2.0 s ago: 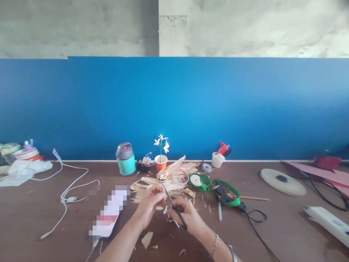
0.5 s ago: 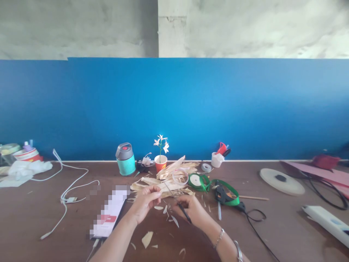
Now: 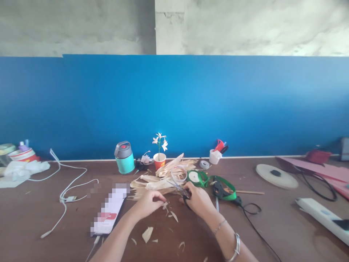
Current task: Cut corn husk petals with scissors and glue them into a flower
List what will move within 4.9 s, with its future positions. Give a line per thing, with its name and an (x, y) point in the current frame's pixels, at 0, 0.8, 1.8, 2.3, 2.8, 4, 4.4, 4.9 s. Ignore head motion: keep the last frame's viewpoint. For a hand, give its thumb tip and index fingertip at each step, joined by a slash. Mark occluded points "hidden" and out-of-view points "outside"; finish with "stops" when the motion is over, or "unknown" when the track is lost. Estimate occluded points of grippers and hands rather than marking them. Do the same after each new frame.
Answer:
black-handled scissors: (182, 191) (182, 200) (194, 187) stops
wide corn husk sheet: (157, 184) (157, 184) (157, 184) (157, 184) (163, 181) (151, 174) (156, 176) (155, 182)
left hand: (165, 203)/(166, 203) (156, 185)/(157, 185) (162, 197)/(168, 197) (160, 193)/(166, 191) (155, 193)/(162, 188) unknown
right hand: (183, 200)/(184, 191) (185, 211)/(185, 198) (197, 191)/(195, 189) (190, 190)/(182, 184) (181, 193)/(175, 187) (168, 181)/(167, 176) (168, 180)/(175, 185) (165, 186)/(169, 189)

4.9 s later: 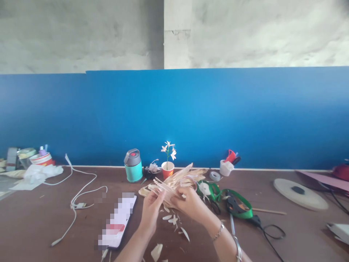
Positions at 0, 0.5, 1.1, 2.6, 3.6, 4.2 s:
wide corn husk sheet: (171, 195) (181, 218) (179, 225) (164, 185) (173, 194) (167, 194)
thin corn husk strip: hidden hidden hidden (206, 169) (176, 200) (178, 200)
left hand: (165, 191)/(166, 193) (174, 198)/(172, 202) (172, 197)/(171, 204) (150, 184)/(148, 185) (170, 200)/(174, 204) (171, 202)/(175, 208)
right hand: (174, 198)/(179, 202) (174, 192)/(172, 197) (172, 195)/(171, 204) (230, 168)/(231, 170) (186, 200)/(183, 206) (185, 200)/(184, 208)

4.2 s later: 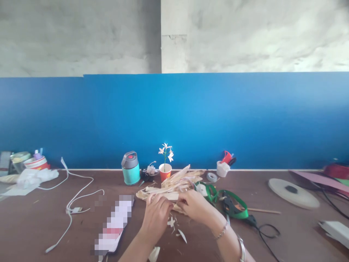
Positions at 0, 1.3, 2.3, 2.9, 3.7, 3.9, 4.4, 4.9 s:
thin corn husk strip: (175, 202) (168, 195) (172, 204) (170, 201) (171, 199) (171, 200) (172, 200) (174, 197)
left hand: (168, 204)/(172, 210) (168, 198)/(169, 208) (173, 204)/(172, 211) (170, 201)/(171, 207) (172, 201)/(169, 209) (171, 200)/(171, 209) (171, 200)/(173, 211) (175, 206)/(170, 213)
right hand: (183, 201)/(182, 210) (167, 192)/(170, 200) (167, 198)/(173, 201) (169, 195)/(174, 199) (167, 195)/(174, 200) (169, 192)/(175, 198) (170, 191)/(177, 201) (175, 185)/(185, 193)

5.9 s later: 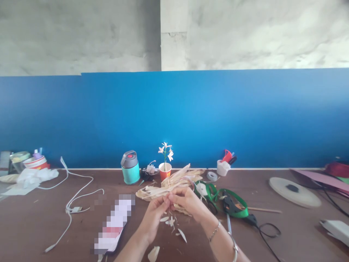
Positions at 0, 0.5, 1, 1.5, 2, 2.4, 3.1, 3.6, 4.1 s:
thin corn husk strip: (169, 197) (172, 196) (170, 197) (175, 194) (193, 179) (178, 186) (178, 184) (182, 194) (178, 188)
left hand: (170, 197)/(173, 207) (174, 203)/(170, 210) (174, 202)/(170, 210) (177, 203)/(172, 209) (171, 196)/(168, 201) (176, 185)/(178, 190) (176, 203)/(178, 204) (178, 198)/(182, 200) (175, 191)/(177, 192)
right hand: (168, 196)/(169, 200) (170, 189)/(178, 194) (169, 195)/(168, 196) (175, 185)/(183, 191) (196, 170)/(201, 180) (178, 183)/(184, 189) (180, 189)/(183, 196) (180, 188)/(183, 199) (182, 191)/(181, 194)

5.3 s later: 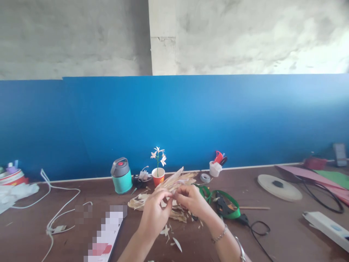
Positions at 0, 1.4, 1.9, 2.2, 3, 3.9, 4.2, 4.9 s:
thin corn husk strip: (173, 195) (172, 195) (168, 195) (170, 194) (168, 195) (170, 192) (171, 194) (161, 201)
left hand: (170, 198)/(173, 199) (167, 199)/(172, 203) (168, 197)/(168, 203) (171, 195)/(170, 201) (167, 198)/(164, 195) (169, 194)/(168, 201) (172, 191)/(171, 201) (169, 192)/(171, 199)
right hand: (174, 196)/(178, 204) (174, 195)/(179, 203) (175, 198)/(168, 200) (179, 199)/(173, 200) (178, 198)/(172, 199) (180, 191)/(175, 193) (178, 194)/(171, 199) (179, 191)/(173, 194)

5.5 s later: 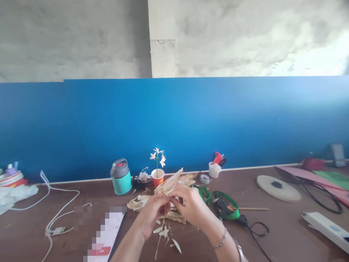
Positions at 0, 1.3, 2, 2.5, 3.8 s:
thin corn husk strip: (164, 217) (169, 199) (171, 196) stops
right hand: (174, 199)/(167, 200) (179, 200)/(176, 203) (178, 196)/(175, 200) (179, 200)/(175, 199) (180, 196)/(175, 192)

